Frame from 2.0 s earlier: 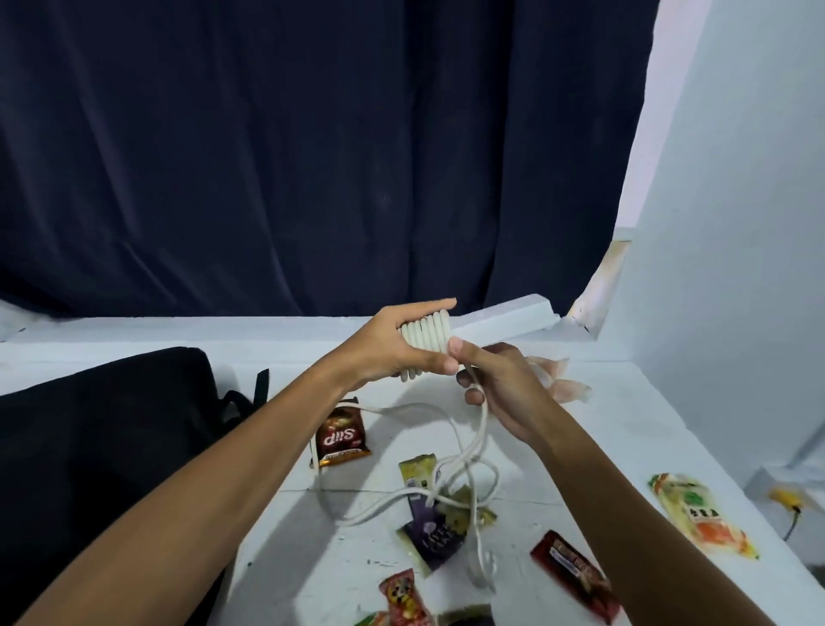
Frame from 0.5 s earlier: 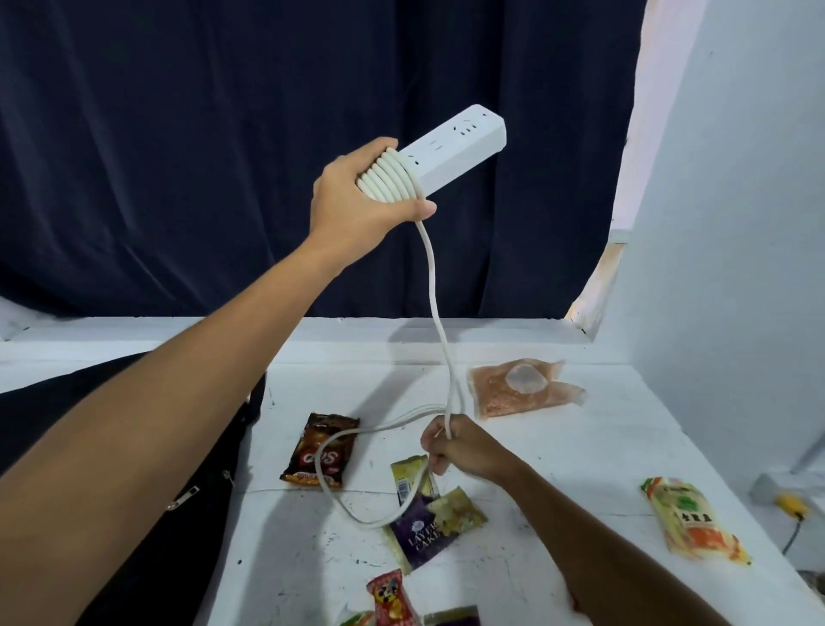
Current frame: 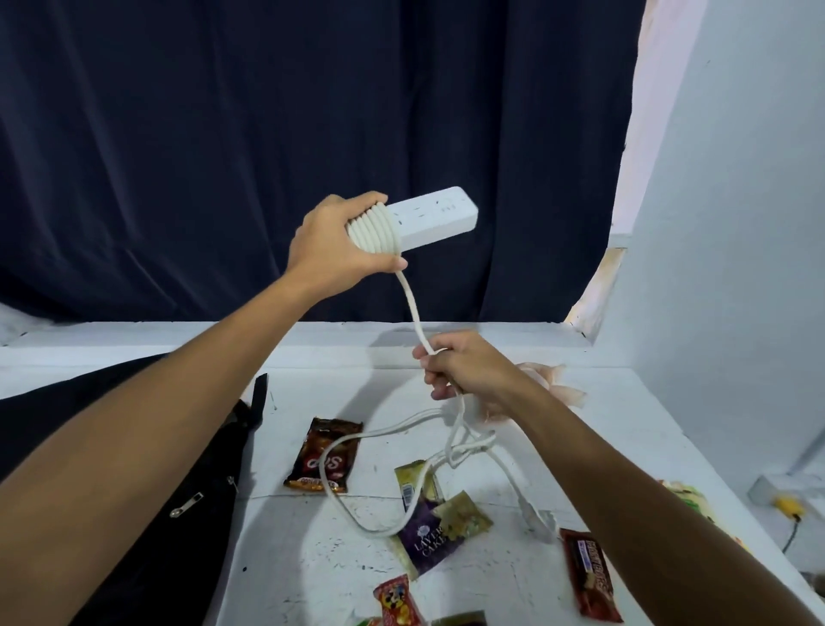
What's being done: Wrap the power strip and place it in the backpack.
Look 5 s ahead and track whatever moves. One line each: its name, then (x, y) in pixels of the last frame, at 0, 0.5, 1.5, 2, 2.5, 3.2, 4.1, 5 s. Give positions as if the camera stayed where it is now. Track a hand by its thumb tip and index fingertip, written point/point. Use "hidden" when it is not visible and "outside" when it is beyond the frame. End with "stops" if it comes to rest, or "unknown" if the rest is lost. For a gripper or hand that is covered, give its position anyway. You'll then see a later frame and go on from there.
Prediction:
white power strip with cord: (393, 226) (388, 327) (417, 319) (423, 322) (411, 324) (405, 361) (399, 321) (367, 304)
left hand: (407, 262)/(384, 197) (373, 363)/(398, 307) (414, 362)/(417, 284) (420, 357)/(415, 300) (417, 354)/(412, 315) (392, 388)/(404, 356) (408, 325)/(399, 325) (380, 297)/(367, 305)
right hand: (425, 361)/(416, 364) (446, 297)/(448, 294) (406, 330)/(404, 324) (412, 322)/(417, 337) (402, 319)/(413, 360) (438, 315)/(432, 319) (398, 328)/(420, 359) (396, 372)/(384, 363)

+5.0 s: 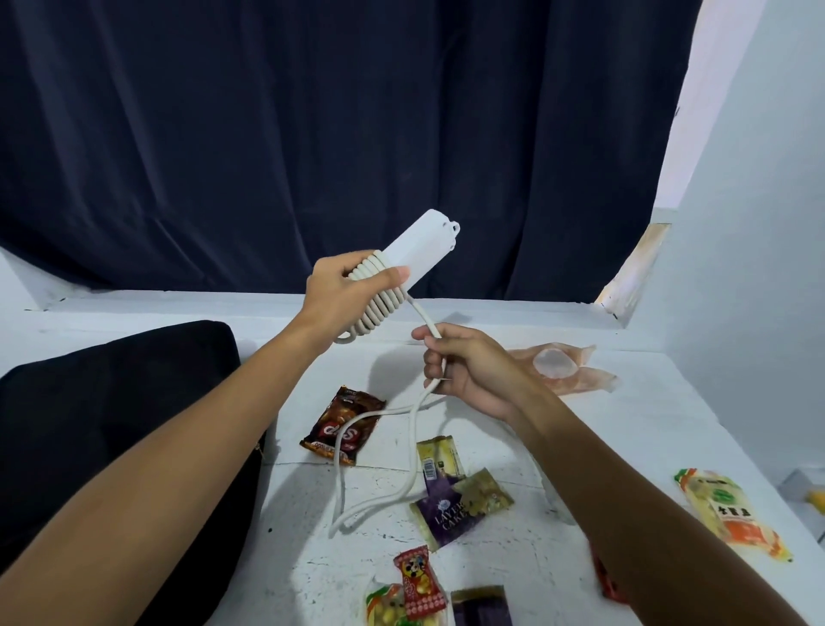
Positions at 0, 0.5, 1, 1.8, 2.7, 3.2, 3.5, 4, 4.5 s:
white power strip with cord: (393, 275) (347, 264) (379, 334) (390, 321) (358, 323) (383, 373) (400, 341) (393, 348) (388, 339)
left hand: (408, 268)/(393, 277) (365, 281)/(347, 245) (369, 354)/(384, 317) (389, 361)/(400, 306) (370, 348)/(361, 310) (375, 392)/(397, 356) (393, 361)/(406, 332) (394, 351)/(400, 310) (394, 362)/(399, 312)
right hand: (421, 347)/(409, 337) (409, 348)/(397, 349) (440, 290)/(429, 283) (386, 341)/(389, 339) (415, 365)/(402, 375) (412, 335)/(409, 335) (422, 330)/(411, 326) (398, 346)/(396, 339) (391, 338)/(396, 338)

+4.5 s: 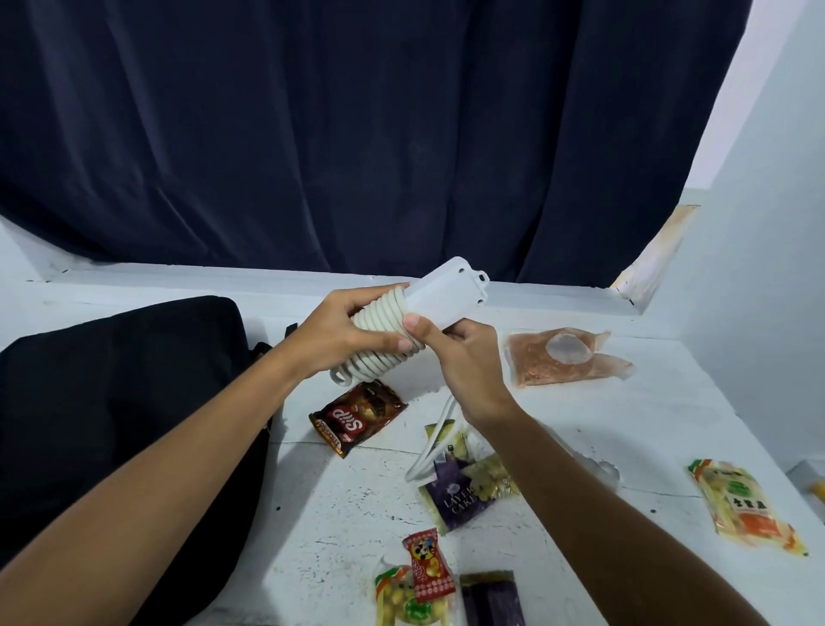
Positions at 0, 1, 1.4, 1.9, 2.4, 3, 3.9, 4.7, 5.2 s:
white power strip with cord: (402, 320) (375, 302) (392, 350) (405, 320) (399, 314) (395, 303) (394, 375) (396, 326) (390, 337)
left hand: (410, 344)/(414, 292) (379, 346)/(396, 267) (387, 400)/(429, 304) (409, 339)/(427, 271) (424, 340)/(406, 290) (421, 328)/(402, 270) (393, 408)/(429, 352) (403, 328)/(409, 289) (401, 339)/(410, 289)
right hand: (406, 318)/(411, 319) (418, 319)/(416, 332) (437, 302)/(442, 305) (437, 330)/(428, 312) (420, 304)/(436, 343) (422, 310)/(421, 322) (415, 332)/(431, 319) (431, 307)/(419, 306) (402, 312)/(407, 327)

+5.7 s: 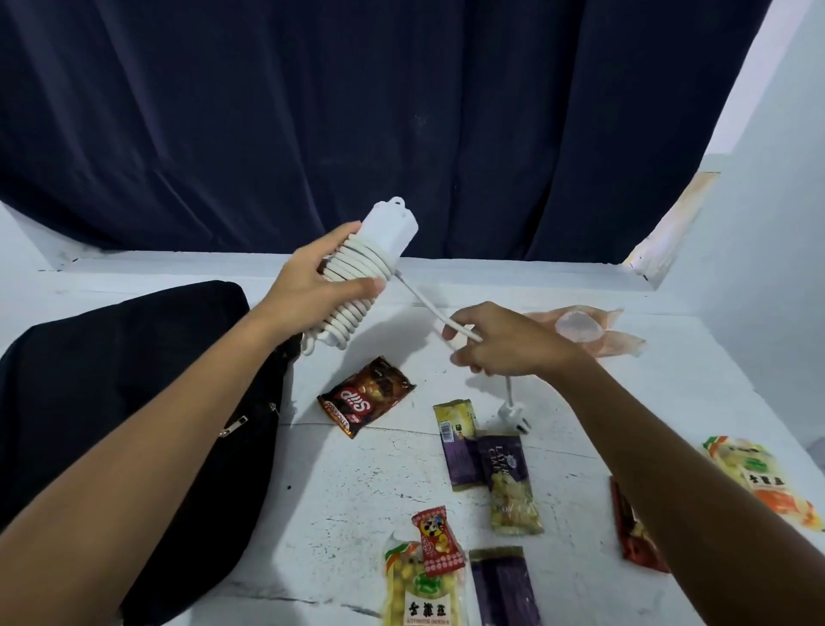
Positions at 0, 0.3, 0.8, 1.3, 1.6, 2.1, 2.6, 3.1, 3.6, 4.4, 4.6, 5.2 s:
white power strip with cord: (360, 271) (384, 308) (409, 362) (418, 352) (399, 327) (401, 334) (395, 337) (395, 379) (415, 395) (431, 383) (419, 386) (289, 444)
left hand: (382, 282)/(372, 229) (398, 336)/(403, 261) (405, 390)/(448, 330) (417, 371)/(433, 277) (410, 321)/(430, 270) (417, 316)/(435, 285) (408, 334)/(416, 281) (427, 369)/(442, 330) (432, 403)/(456, 351) (433, 358)/(485, 390) (422, 362)/(471, 393) (263, 394)/(258, 435)
right hand: (449, 355)/(448, 346) (438, 306)/(467, 326) (434, 304)/(430, 304) (433, 290)/(446, 287) (459, 288)/(425, 283) (428, 279)/(434, 313) (459, 355)/(449, 324) (435, 344)/(446, 346) (444, 338)/(464, 322) (490, 311)/(436, 317) (452, 335)/(428, 332) (293, 373)/(291, 390)

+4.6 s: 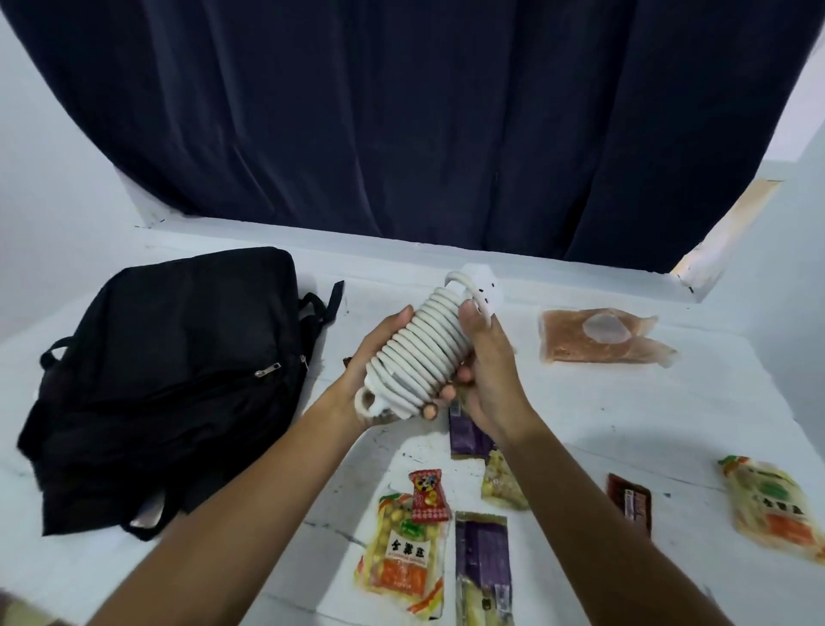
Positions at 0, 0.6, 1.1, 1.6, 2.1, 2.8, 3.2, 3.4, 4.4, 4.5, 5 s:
white power strip with cord: (425, 346) (309, 380) (207, 387) (171, 382) (146, 397) (211, 378) (152, 396) (145, 401) (130, 360) (121, 343) (116, 342)
black backpack: (174, 381) (174, 381) (149, 378) (165, 375) (186, 378) (202, 385) (178, 390) (173, 382) (161, 369) (164, 373) (158, 386)
left hand: (427, 321)/(473, 361) (293, 333)/(286, 370) (140, 409)/(121, 410) (137, 387)/(123, 382) (168, 388)/(144, 360) (194, 391)/(175, 368) (161, 262)/(123, 284) (138, 226)/(135, 263) (127, 200)/(114, 242) (111, 196)/(128, 243) (90, 196)/(136, 247)
right hand: (458, 302)/(444, 304) (318, 319)/(318, 339) (214, 363)/(201, 361) (187, 353)/(151, 358) (138, 367)/(145, 366) (197, 348)/(219, 350) (141, 363)/(144, 366) (126, 375)/(151, 382) (104, 334)/(141, 327) (97, 354)/(133, 325) (106, 373)/(134, 333)

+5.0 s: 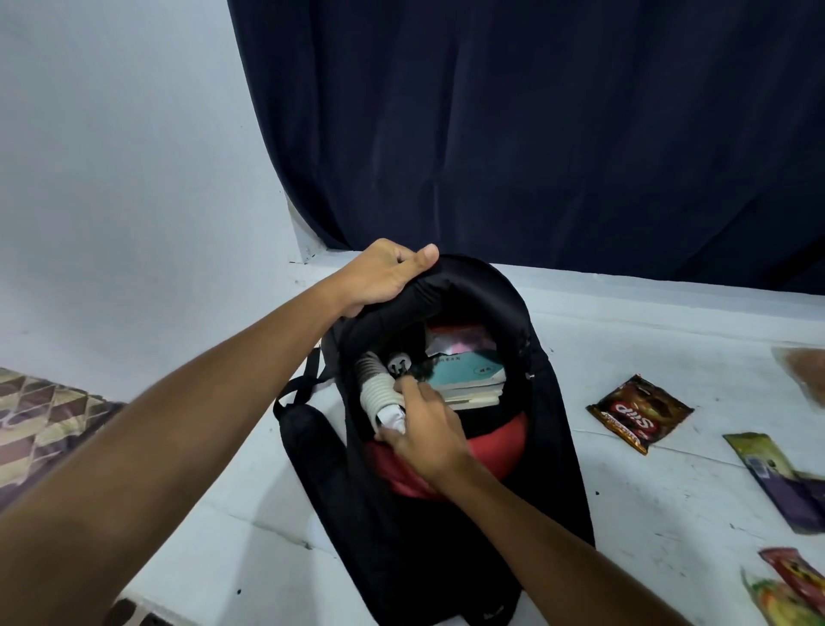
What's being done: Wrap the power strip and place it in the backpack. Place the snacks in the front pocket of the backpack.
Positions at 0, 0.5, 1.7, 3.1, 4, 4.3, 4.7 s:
black backpack: (445, 445) (442, 448) (441, 448) (564, 494) (571, 509) (579, 511) (582, 522)
brown Siip snack packet: (639, 413) (639, 413) (639, 413) (674, 418) (659, 335) (584, 474) (560, 428)
left hand: (446, 245)/(413, 292) (439, 257)/(419, 288) (358, 402)/(340, 416) (513, 495)/(468, 445) (554, 420)/(544, 437) (590, 362)/(526, 399) (587, 324)/(532, 325)
right hand: (378, 429)/(393, 383) (370, 411)/(389, 372) (518, 483)/(504, 477) (700, 419)/(684, 407) (694, 346)/(678, 336) (631, 491)/(610, 486) (592, 471)/(543, 447)

